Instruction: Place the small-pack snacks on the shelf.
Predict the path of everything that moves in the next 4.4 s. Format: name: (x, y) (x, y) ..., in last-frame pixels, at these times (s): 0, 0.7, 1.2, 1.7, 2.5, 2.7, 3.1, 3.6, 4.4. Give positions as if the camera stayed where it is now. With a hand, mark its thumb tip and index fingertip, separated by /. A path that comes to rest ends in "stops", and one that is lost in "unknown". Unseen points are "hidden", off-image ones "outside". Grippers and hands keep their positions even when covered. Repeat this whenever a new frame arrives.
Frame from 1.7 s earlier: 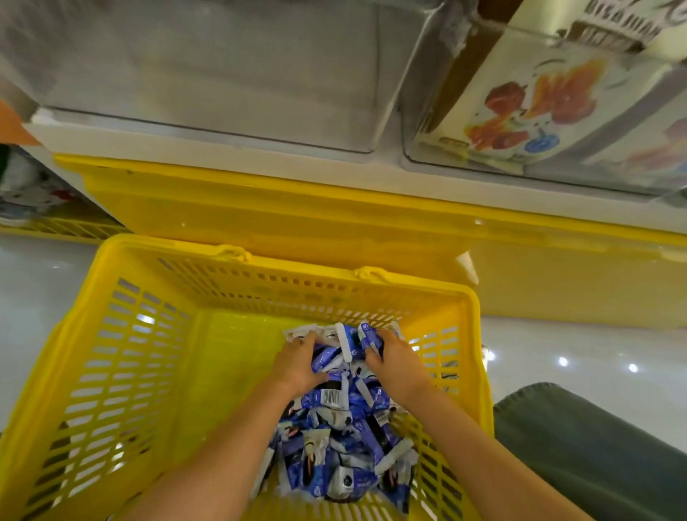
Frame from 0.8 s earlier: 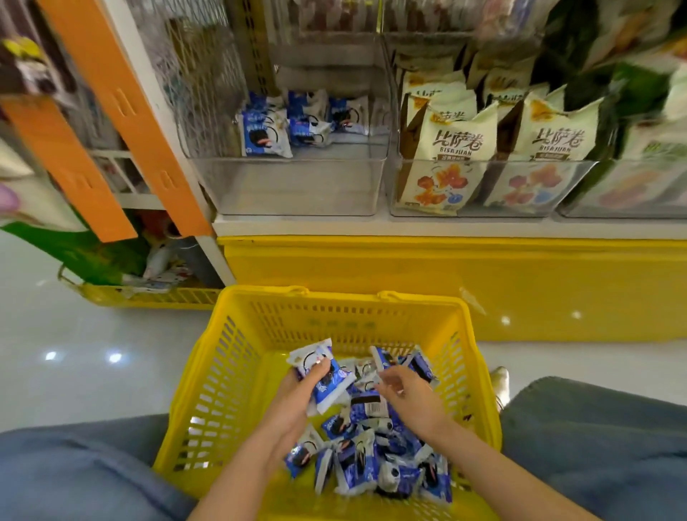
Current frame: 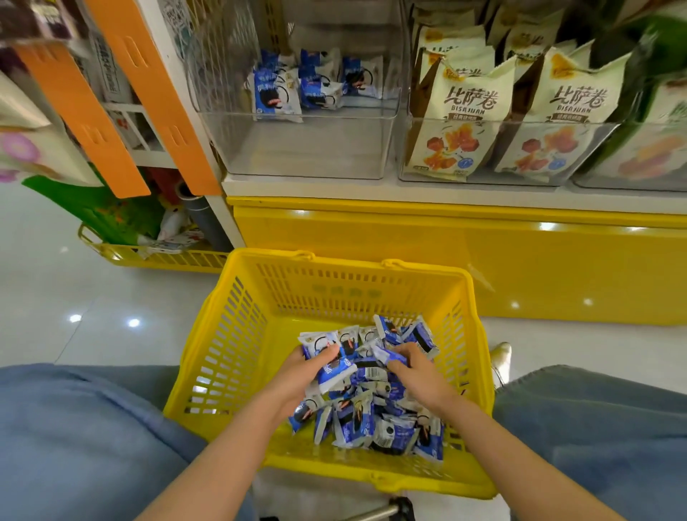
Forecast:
blue and white snack packet: (328, 359) (311, 261) (224, 137) (164, 96) (174, 95) (178, 100) (245, 73) (249, 125) (353, 71)
blue and white snack packet: (318, 371) (303, 273) (220, 154) (166, 115) (175, 114) (181, 121) (197, 106) (214, 84) (202, 96)
blue and white snack packet: (391, 357) (393, 307) (337, 113) (323, 112) (316, 96) stops
left hand: (343, 345)/(335, 341) (329, 246)/(312, 228) (239, 115)/(229, 99) (179, 73)/(163, 63) (186, 68)/(178, 67) (194, 74)/(184, 72) (213, 75)/(224, 69) (241, 93)/(215, 53) (216, 95)/(196, 80)
right hand: (386, 357)/(390, 349) (377, 307)/(379, 281) (334, 107)/(349, 72) (325, 117)/(329, 97) (283, 53)/(291, 47) (200, 67)/(203, 75) (236, 101)/(242, 98) (255, 133)/(231, 53) (355, 67)/(360, 55)

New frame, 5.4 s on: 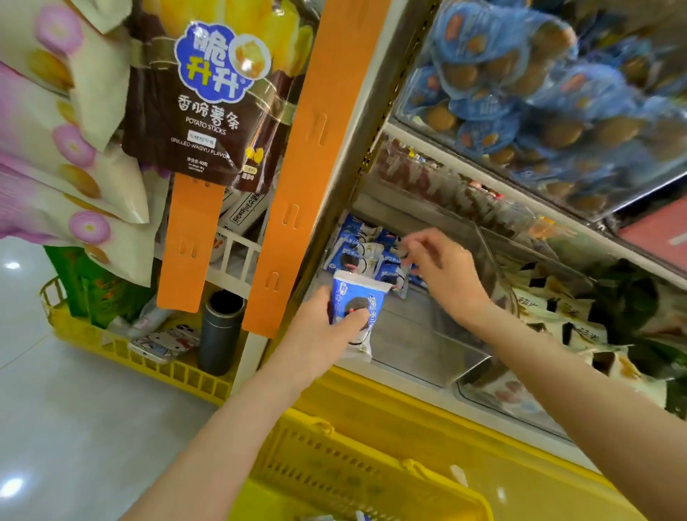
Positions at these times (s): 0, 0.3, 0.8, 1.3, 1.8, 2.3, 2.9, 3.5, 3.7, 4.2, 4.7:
blue and white snack packet: (357, 309) (387, 328) (457, 348) (434, 277) (424, 279) stops
left hand: (368, 300)/(362, 287) (398, 318)/(389, 301) (426, 334)/(427, 312) (385, 304)/(373, 306) (379, 301)/(377, 308) (381, 303)/(384, 296) outside/(337, 501) outside outside outside outside
right hand: (411, 241)/(402, 241) (397, 323)/(403, 307) (458, 338)/(451, 333) (437, 276)/(443, 266) (428, 275)/(425, 261) (432, 315)/(425, 297) outside/(383, 509) outside outside outside outside

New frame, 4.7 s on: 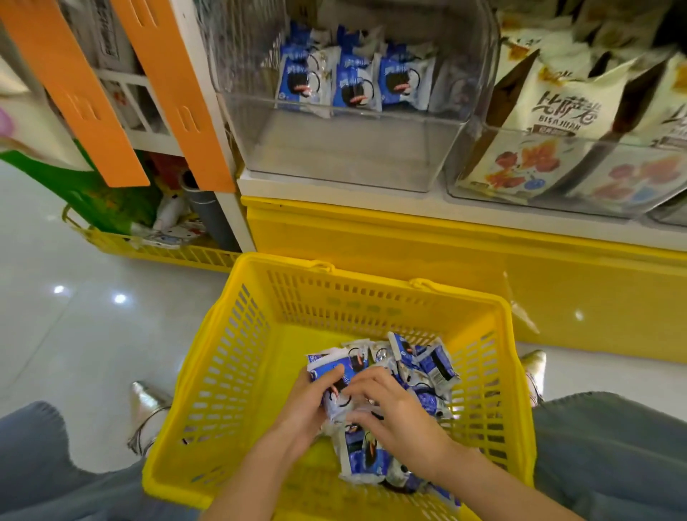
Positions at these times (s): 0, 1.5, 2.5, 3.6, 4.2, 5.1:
blue and white snack packet: (332, 373) (313, 34) (292, 69) (299, 88) stops
blue and white snack packet: (335, 400) (241, 154) (215, 107) (268, 126) (316, 104) (402, 90)
left hand: (348, 369)/(344, 366) (250, 142)/(245, 117) (218, 92)/(198, 71) (211, 90)/(283, 102) (335, 120)/(305, 82) (309, 92)/(313, 118)
right hand: (345, 408)/(337, 386) (329, 43)/(343, 39) (297, 100)/(293, 57) (299, 161)/(301, 154) (324, 117)/(317, 85) (407, 90)/(404, 73)

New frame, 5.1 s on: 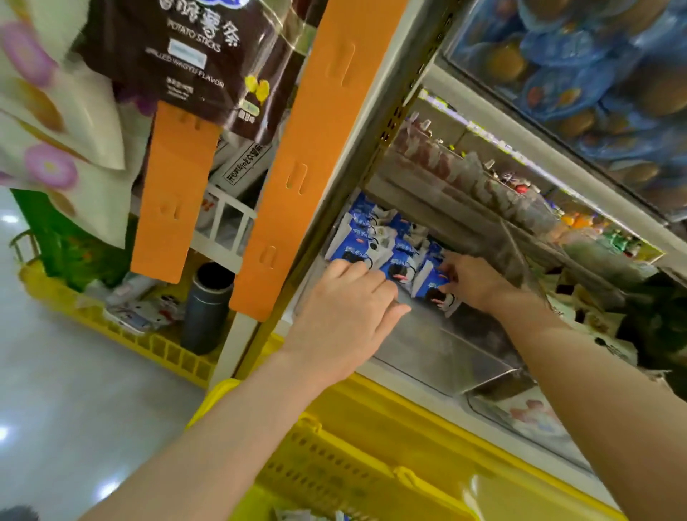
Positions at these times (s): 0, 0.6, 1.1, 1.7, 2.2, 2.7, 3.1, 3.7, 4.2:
left hand: (407, 297)/(386, 303) (408, 312)/(408, 290) (378, 486)/(387, 442) outside outside outside outside outside outside
right hand: (442, 287)/(441, 270) (454, 310)/(454, 278) (428, 510)/(422, 481) outside outside outside outside outside outside

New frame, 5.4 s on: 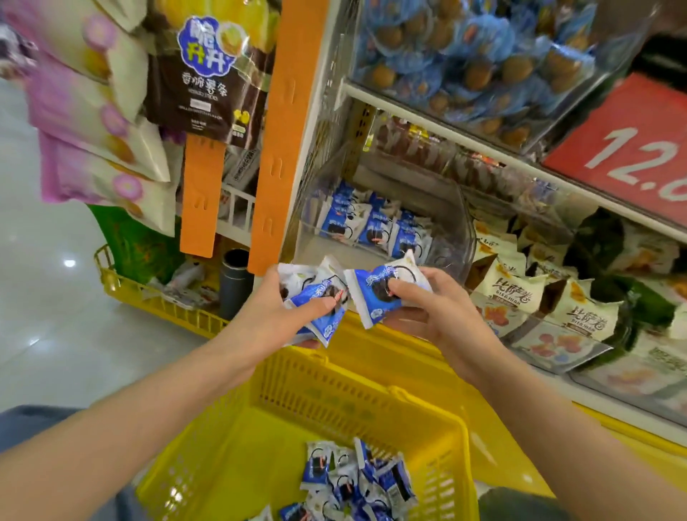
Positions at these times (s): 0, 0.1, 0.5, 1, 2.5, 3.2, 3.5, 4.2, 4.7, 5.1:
blue and white snack packet: (297, 290) (288, 273) (266, 240) (257, 228) (322, 241) (316, 236) (321, 239) (348, 265) (373, 277) (389, 222)
blue and white snack packet: (322, 302) (313, 283) (293, 245) (285, 231) (351, 284) (401, 247) (403, 247) (410, 255) stops
blue and white snack packet: (386, 288) (398, 253) (366, 222) (337, 221) stops
left hand: (339, 296)/(318, 271) (328, 276)/(306, 255) (301, 236)/(276, 225) (292, 221)/(268, 212) (342, 260)/(332, 224) (327, 227)/(318, 210) (331, 230)/(319, 216) (335, 260)/(334, 247) (361, 261)/(368, 243) (347, 234)/(349, 231)
right hand: (387, 281)/(394, 272) (394, 250)/(405, 246) (360, 219)/(377, 210) (333, 231)/(343, 219) (348, 288)/(344, 253) (403, 256)/(411, 242) (403, 253)/(416, 238) (368, 275)/(373, 275) (371, 284)/(371, 259) (388, 220)/(399, 208)

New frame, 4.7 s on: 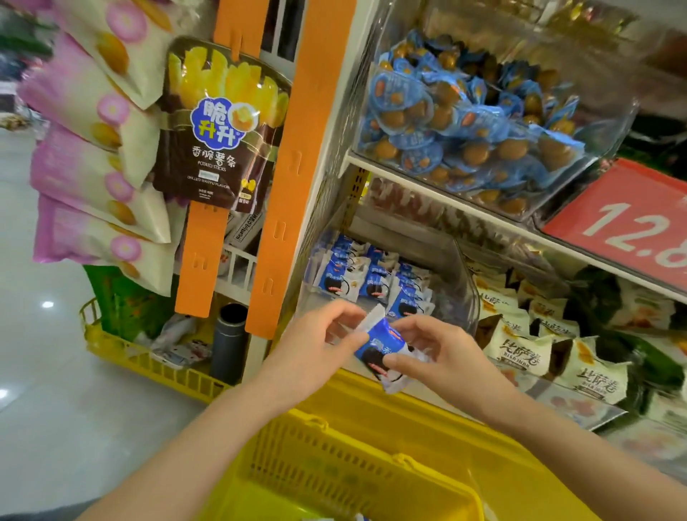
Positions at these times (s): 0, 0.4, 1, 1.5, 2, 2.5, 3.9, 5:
blue and white snack packet: (382, 347) (389, 278) (375, 289) (377, 298) stops
left hand: (369, 330)/(376, 311) (351, 295)/(352, 291) (350, 294)/(351, 297) (348, 294)/(350, 290) (369, 460)/(373, 457) outside outside outside
right hand: (380, 355)/(380, 328) (390, 277)/(399, 264) (372, 290)/(370, 275) (376, 321)/(382, 294) (417, 462)/(421, 441) outside outside outside

